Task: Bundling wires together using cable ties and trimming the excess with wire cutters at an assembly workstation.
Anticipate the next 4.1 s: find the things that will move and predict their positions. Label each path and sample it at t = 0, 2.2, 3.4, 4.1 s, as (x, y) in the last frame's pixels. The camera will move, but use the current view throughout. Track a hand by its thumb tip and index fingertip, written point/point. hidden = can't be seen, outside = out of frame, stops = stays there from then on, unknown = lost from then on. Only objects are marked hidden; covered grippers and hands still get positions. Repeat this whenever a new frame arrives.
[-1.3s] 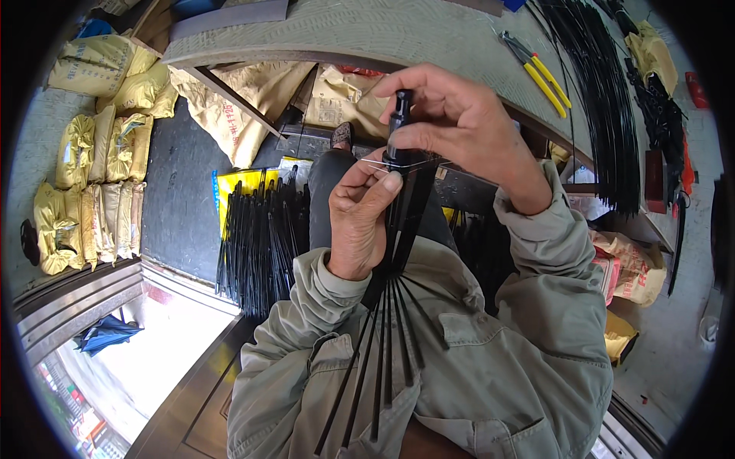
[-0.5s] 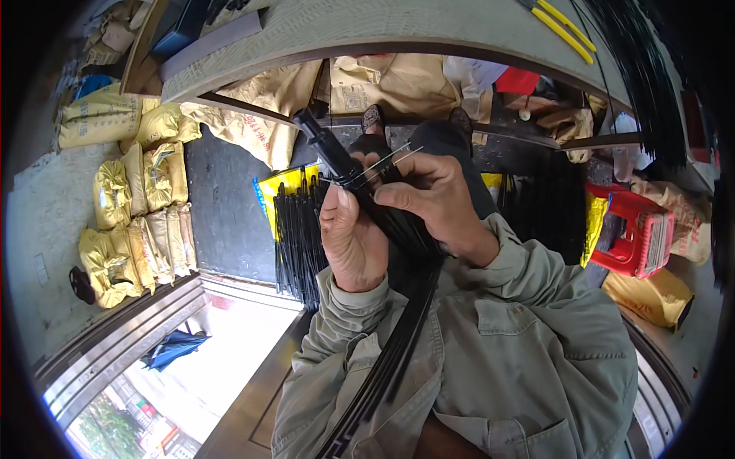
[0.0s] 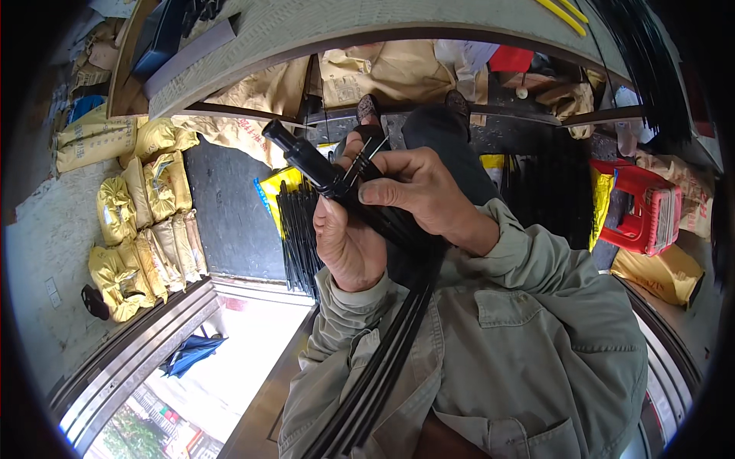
bundle of black umbrella ribs: (390, 221) (315, 229) (304, 228) (301, 233)
left hand: (326, 202)/(336, 147) (286, 234)/(272, 202) (274, 244)/(286, 201) (284, 253)/(292, 202)
right hand: (362, 195)/(362, 196) (325, 219)/(322, 205) (324, 231)/(326, 209) (329, 231)/(331, 218)

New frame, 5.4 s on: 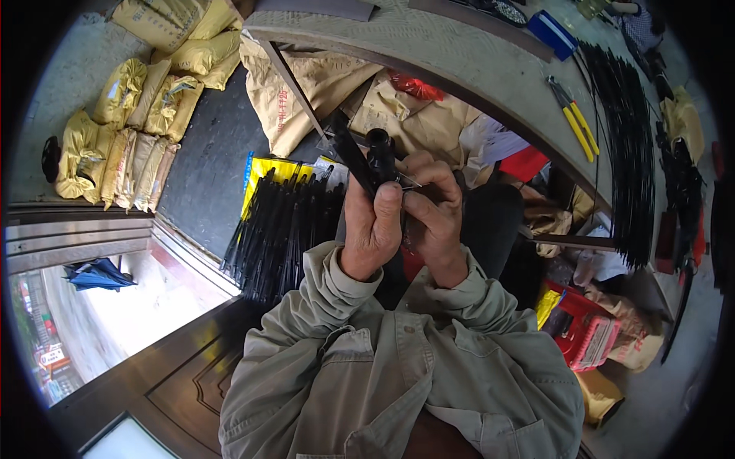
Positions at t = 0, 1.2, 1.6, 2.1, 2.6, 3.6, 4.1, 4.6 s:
bundle of black umbrella ribs: (370, 170) (375, 186) (369, 184) (347, 186) (358, 198) (391, 212) (405, 229) (417, 255)
yellow-handled wire cutters: (572, 116) (572, 116) (572, 116) (572, 116) (572, 116) (529, 162) (490, 199) (492, 207)
left hand: (389, 186)/(389, 158) (394, 200)/(398, 174) (383, 191)/(392, 172) (341, 185)/(366, 166) (386, 201)/(384, 177) (420, 223)/(416, 214) (429, 238)/(427, 221) (422, 247)/(433, 222)
right hand: (404, 202)/(410, 184) (412, 223)/(413, 200) (397, 213)/(405, 195) (370, 206)/(380, 196) (376, 202)/(386, 184) (572, 106)/(578, 109) (503, 218)/(508, 209) (501, 194)/(507, 186)

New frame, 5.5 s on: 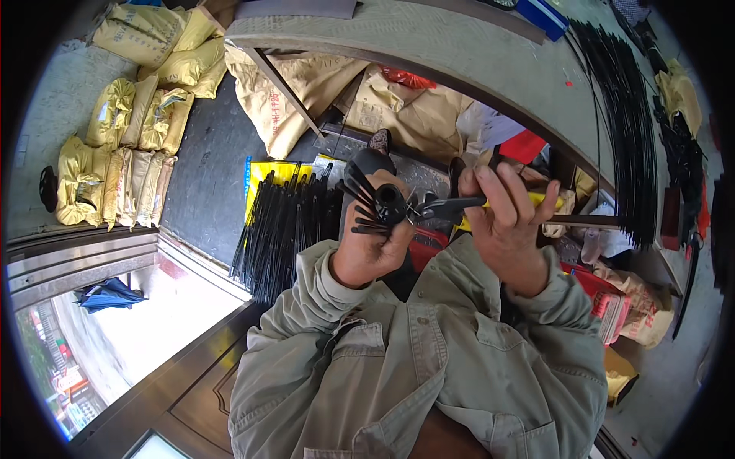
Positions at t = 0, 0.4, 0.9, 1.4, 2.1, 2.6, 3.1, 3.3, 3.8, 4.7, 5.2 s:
bundle of black umbrella ribs: (379, 207) (395, 219) (398, 245) (420, 253) (395, 219) (377, 180) (355, 223) (352, 221) (347, 221) (340, 229) (340, 248)
yellow-handled wire cutters: (471, 207) (471, 225) (476, 249) (490, 265) (477, 234) (441, 252) (428, 152) (439, 163) (455, 175) (458, 221) (479, 246)
left hand: (410, 216)/(402, 199) (418, 229)/(422, 209) (434, 281)/(444, 226) (435, 282)/(452, 230) (424, 263)/(429, 195) (365, 208)/(417, 167) (408, 218)/(359, 146) (397, 212)/(360, 154) (392, 221)/(371, 156) (393, 233)/(368, 161) (393, 271)/(402, 228)
right hand: (469, 201)/(462, 185) (500, 232)/(490, 214) (503, 260)/(501, 226) (520, 284)/(497, 245) (496, 258)/(487, 242) (460, 287)/(459, 312) (396, 225)/(408, 179) (395, 221)/(415, 192) (443, 205)/(442, 180) (465, 228)/(465, 202) (473, 249)/(470, 201)

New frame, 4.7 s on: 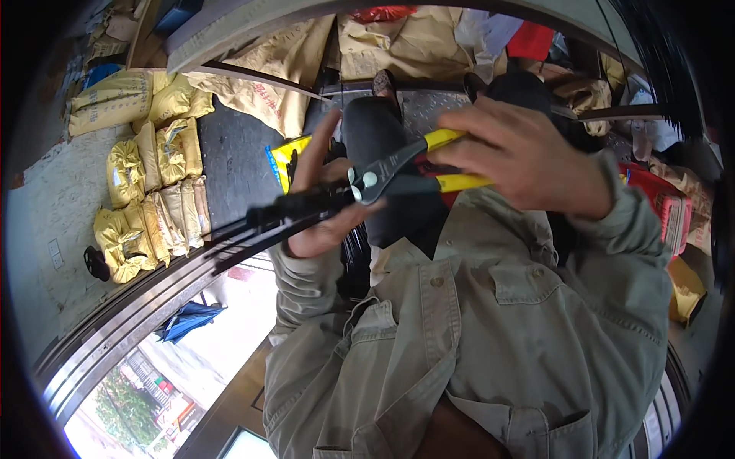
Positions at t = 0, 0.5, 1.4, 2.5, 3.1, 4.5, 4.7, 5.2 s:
bundle of black umbrella ribs: (308, 211) (317, 230) (311, 167) (298, 153) (298, 137) (298, 123) (322, 157) (356, 182)
yellow-handled wire cutters: (419, 164) (456, 194) (448, 150) (424, 136) (418, 75) outside (459, 10) (517, 65)
left hand: (370, 194)/(314, 127) (384, 236)/(384, 183) (293, 182)/(377, 129) (273, 168)/(344, 134) (268, 138)/(330, 95) (283, 117)/(361, 90) (304, 158)/(377, 112) (350, 196)/(379, 140)
right hand: (461, 160)/(445, 129) (479, 183)/(445, 128) (495, 160)/(483, 155) (458, 165)/(455, 129) (435, 85)/(448, 63) (362, 60)/(368, 67) (377, 135)/(386, 116) (398, 170)/(396, 147)

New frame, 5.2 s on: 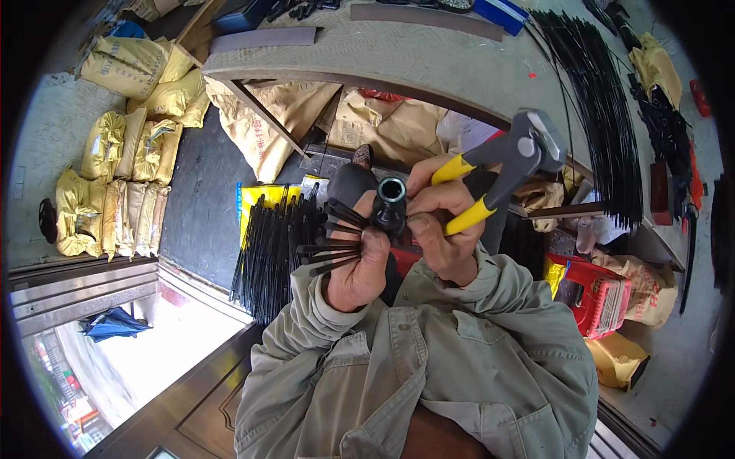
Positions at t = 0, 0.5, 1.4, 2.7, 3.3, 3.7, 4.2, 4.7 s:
bundle of black umbrella ribs: (373, 224) (348, 225) (285, 217) (294, 219) (319, 229) (318, 216) (335, 201) (382, 162)
yellow-handled wire cutters: (494, 172) (476, 185) (408, 208) (383, 208) (428, 219) (426, 210) (433, 125) (480, 64)
left hand: (370, 231)/(389, 201) (349, 232)/(370, 193) (272, 223)/(337, 194) (285, 226)/(342, 191) (309, 239)/(376, 211) (306, 225)/(376, 202) (325, 181)/(360, 161) (229, 151)/(256, 125)
right hand: (407, 222)/(410, 206) (384, 226)/(387, 211) (428, 209)/(413, 195) (427, 211)/(412, 192) (466, 239)/(447, 233) (458, 228)/(444, 221) (453, 149)/(451, 128) (434, 211)/(420, 174)

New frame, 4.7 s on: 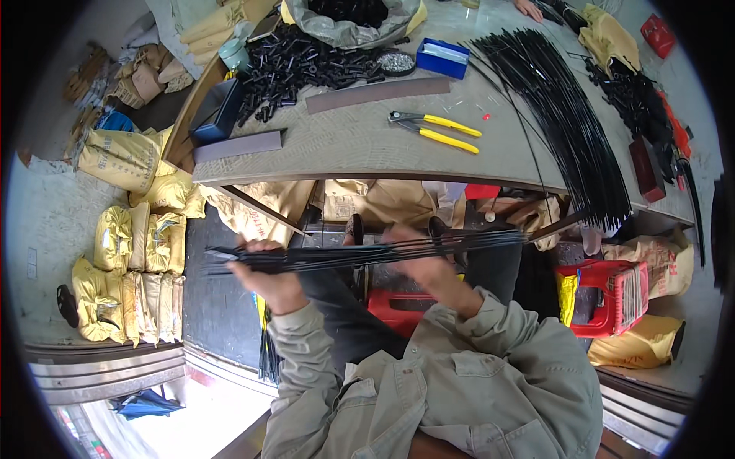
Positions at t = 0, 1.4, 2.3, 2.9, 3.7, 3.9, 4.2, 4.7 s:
bundle of black umbrella ribs: (362, 254) (341, 269) (353, 228) (410, 227) (396, 245) (386, 246) (380, 266) (359, 306)
round black plastic hub cap: hidden hidden (359, 200) (413, 199) (397, 219) (382, 220) (376, 245) (357, 293)
left hand: (232, 262)/(250, 237) (344, 270)/(347, 261) (372, 229)/(357, 213) (426, 224)/(413, 205) (396, 243)/(384, 213) (384, 240)/(367, 212) (360, 256)/(357, 229) (346, 307)/(356, 278)
right hand: (413, 287)/(397, 255) (284, 124)/(283, 122) (364, 211)/(363, 195) (430, 199)/(420, 188) (405, 225)/(397, 215) (399, 236)/(395, 217) (389, 270)/(392, 251) (366, 319)/(378, 291)

